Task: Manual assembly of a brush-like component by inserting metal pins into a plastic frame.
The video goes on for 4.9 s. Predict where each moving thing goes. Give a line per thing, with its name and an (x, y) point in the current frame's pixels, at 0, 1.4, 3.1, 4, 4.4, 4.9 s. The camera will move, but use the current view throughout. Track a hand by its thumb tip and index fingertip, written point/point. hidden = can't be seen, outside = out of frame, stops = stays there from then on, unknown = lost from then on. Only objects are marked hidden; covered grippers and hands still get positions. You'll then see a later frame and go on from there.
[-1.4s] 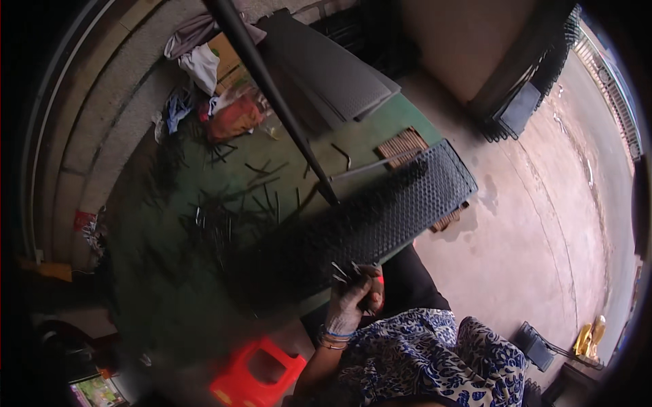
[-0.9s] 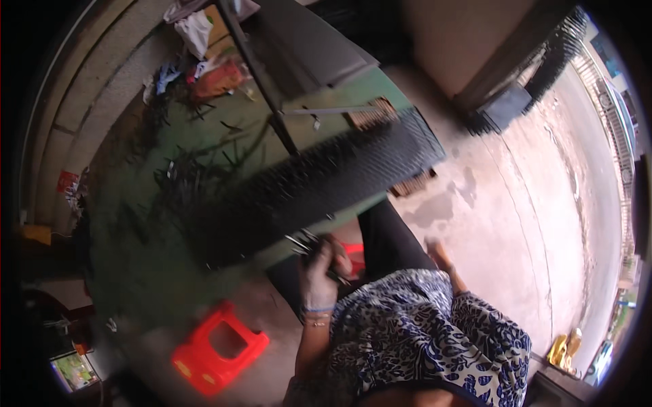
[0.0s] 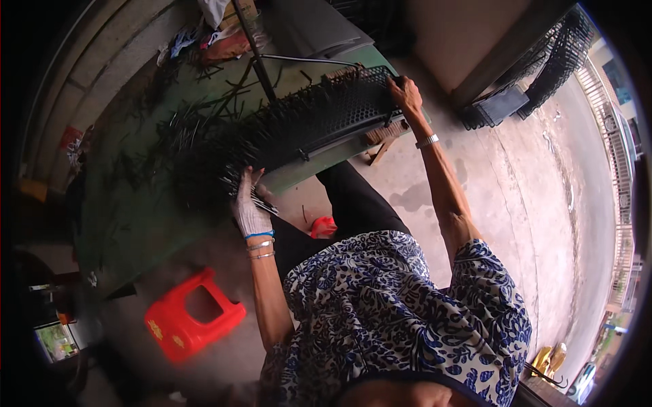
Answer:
long black perforated mesh frame: (304, 122) (272, 140) stops
bundle of thin dark metal pins: (261, 200) (286, 184) (270, 192) stops
left hand: (241, 171)/(252, 169) (300, 177)/(309, 179) (278, 182)/(286, 179) (284, 179)/(291, 178) (280, 179)/(288, 178) (277, 184)/(282, 178)
right hand: (384, 78)/(395, 83) (297, 163)/(299, 161) (268, 120)/(269, 118) (260, 132)/(256, 126) (266, 141)/(264, 133) (272, 130)/(274, 129)

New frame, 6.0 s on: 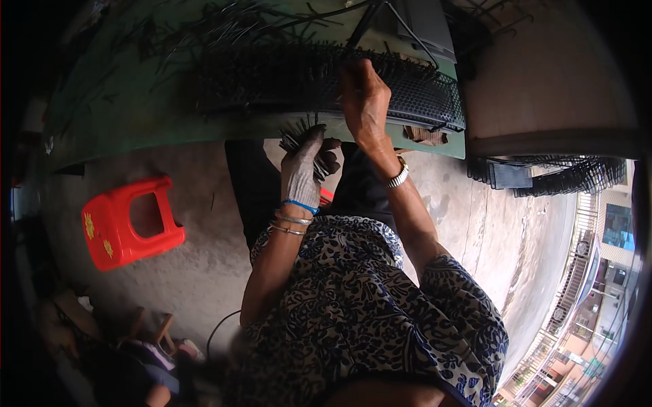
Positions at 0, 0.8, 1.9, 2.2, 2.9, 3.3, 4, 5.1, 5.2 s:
bundle of thin dark metal pins: (303, 136) (305, 136) (310, 135) (316, 133) (309, 132) stops
left hand: (318, 132)/(325, 133) (321, 131)/(328, 132) (326, 129)/(332, 129) (331, 126)/(338, 124) (330, 126)/(334, 127) (322, 124)/(331, 123) (324, 129)/(331, 129) stops
right hand: (342, 72)/(345, 70) (328, 112)/(326, 107) (344, 105)/(344, 102) (361, 67)/(364, 65) (339, 108)/(335, 103) (355, 64)/(358, 61) (347, 73)/(348, 66) (334, 85)/(332, 76) (334, 91)/(333, 80)

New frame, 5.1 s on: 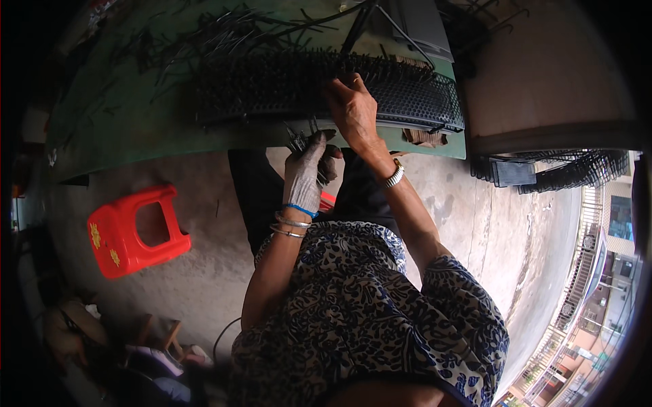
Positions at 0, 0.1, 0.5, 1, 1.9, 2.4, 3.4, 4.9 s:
bundle of thin dark metal pins: (306, 140) (305, 140) (305, 143) (305, 144) (312, 144) (316, 144) (328, 142) (321, 146)
left hand: (320, 133)/(333, 138) (322, 134)/(335, 137) (321, 132)/(333, 134) (326, 136)/(335, 141) (330, 139)/(335, 169) (334, 143)/(327, 172) (347, 141)/(356, 160) (334, 141)/(343, 149)
right hand: (332, 91)/(329, 82) (332, 98)/(330, 87) (344, 96)/(344, 90) (336, 77)/(339, 73) (345, 79)/(352, 81) (328, 88)/(329, 85) (339, 126)/(335, 124) (373, 63)/(375, 60)

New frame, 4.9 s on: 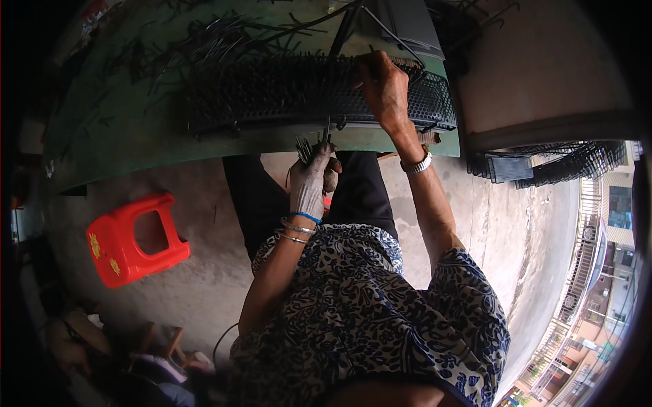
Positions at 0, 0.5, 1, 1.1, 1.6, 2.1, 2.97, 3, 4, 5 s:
left hand: (325, 144)/(334, 152) (327, 145)/(336, 152) (328, 143)/(336, 151) (328, 143)/(337, 150) (330, 142)/(339, 149) (331, 141)/(340, 147) (328, 143)/(336, 147) (327, 142)/(336, 147) (326, 140)/(332, 137) (315, 140)/(326, 137)
right hand: (361, 64)/(363, 61) (360, 63)/(360, 61) (342, 70)/(342, 65) (340, 67)/(340, 61) (339, 71)/(338, 61) (344, 70)/(343, 63) (351, 91)/(348, 87) (353, 84)/(351, 81) (335, 127)/(327, 116) (343, 69)/(345, 68)

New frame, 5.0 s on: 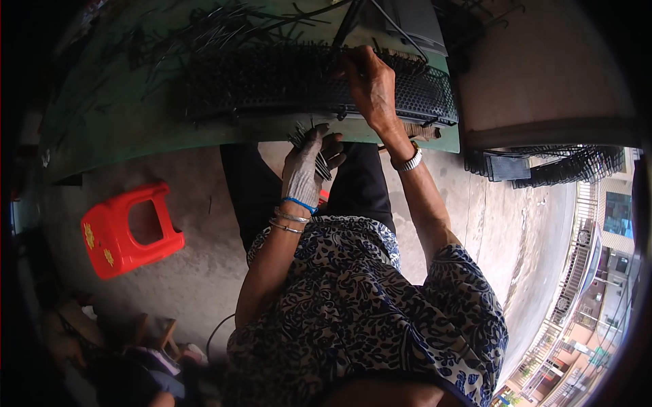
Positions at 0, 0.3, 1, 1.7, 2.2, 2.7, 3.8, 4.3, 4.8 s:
bundle of thin dark metal pins: (308, 139) (306, 139) (302, 137) (318, 139) (319, 140) (308, 141) (299, 140) (315, 143) (295, 141)
left hand: (315, 130)/(326, 127) (315, 132)/(326, 130) (313, 131)/(327, 132) (331, 137)/(343, 136) (334, 141)/(346, 144) (321, 137)/(331, 139) (309, 139)/(322, 139) (327, 146)/(337, 145) (308, 139)/(320, 137)
right hand: (346, 60)/(348, 59) (337, 69)/(337, 66) (334, 72)/(335, 68) (331, 119)/(329, 114) (333, 124)/(330, 124) (349, 69)/(350, 64) (328, 76)/(328, 65) (329, 121)/(326, 118) (352, 86)/(351, 85)

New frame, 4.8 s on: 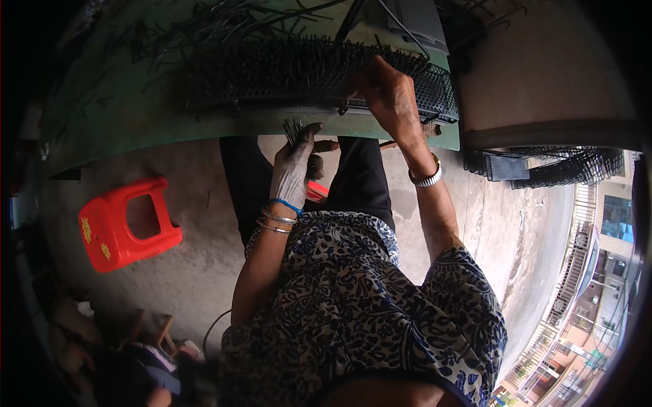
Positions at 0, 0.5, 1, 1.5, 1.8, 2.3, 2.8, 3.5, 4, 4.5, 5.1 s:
bundle of thin dark metal pins: (296, 134) (301, 133) (305, 133) (312, 134) (308, 133) (307, 132) (306, 131) (297, 133) (304, 139) (300, 135) (304, 131)
left hand: (310, 132)/(321, 131) (314, 134)/(325, 134) (318, 134)/(330, 134) (324, 134)/(336, 137) (322, 133)/(334, 137) (320, 132)/(333, 132) (320, 131)/(335, 132) (313, 130)/(323, 128) (314, 132)/(328, 130) (314, 134)/(327, 137) (316, 133)/(330, 134)
right hand: (355, 80)/(354, 79) (344, 60)/(346, 58) (331, 63)/(332, 59) (328, 68)/(329, 62) (328, 66)/(330, 60) (317, 66)/(318, 59) (329, 82)/(328, 70) (347, 96)/(342, 96) (345, 66)/(348, 65) (326, 75)/(323, 68) (317, 80)/(318, 66)

